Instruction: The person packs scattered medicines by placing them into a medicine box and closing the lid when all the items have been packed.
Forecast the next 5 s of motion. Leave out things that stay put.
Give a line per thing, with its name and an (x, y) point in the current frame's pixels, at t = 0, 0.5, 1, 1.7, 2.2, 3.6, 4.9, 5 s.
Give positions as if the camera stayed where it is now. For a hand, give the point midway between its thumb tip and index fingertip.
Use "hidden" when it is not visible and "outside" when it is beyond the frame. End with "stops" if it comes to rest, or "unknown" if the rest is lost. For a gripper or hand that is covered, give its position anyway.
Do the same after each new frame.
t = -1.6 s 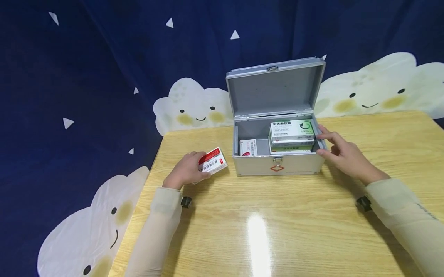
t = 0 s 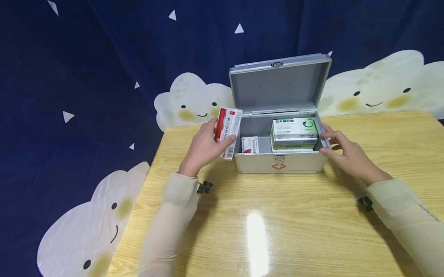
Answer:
red and white medicine carton: (228, 132) (238, 124) (243, 117) (252, 119) (258, 123) (264, 142) (266, 146) (267, 146)
left hand: (228, 128) (239, 116) (243, 109) (254, 110) (260, 116) (263, 130) (266, 136) (266, 137)

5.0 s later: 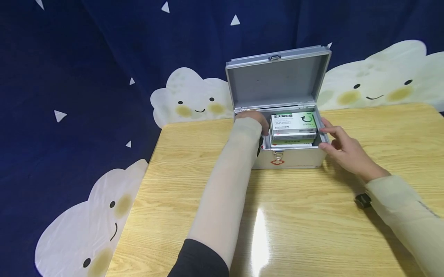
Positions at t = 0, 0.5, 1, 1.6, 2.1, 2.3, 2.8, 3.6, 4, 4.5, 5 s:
red and white medicine carton: (264, 143) (264, 142) (264, 140) (259, 143) (258, 143) (258, 143) (249, 142) stops
left hand: (264, 133) (263, 135) (263, 133) (258, 136) (263, 139) (261, 137) (265, 134) (248, 131) (241, 126) (233, 127) (236, 129)
right hand: (321, 136) (321, 137) (321, 137) (320, 137) (321, 137) (321, 136) (321, 137) (321, 138) (320, 137) (325, 128) (332, 117)

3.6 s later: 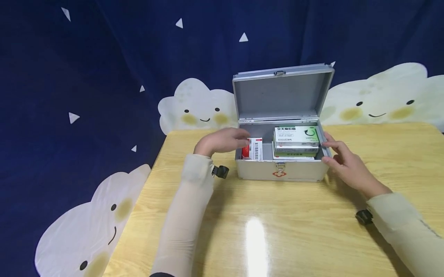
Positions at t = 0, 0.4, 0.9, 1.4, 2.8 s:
left hand: (252, 140) (245, 135) (238, 136) (240, 138) unknown
right hand: (323, 150) (323, 150) (327, 141) (334, 130) unknown

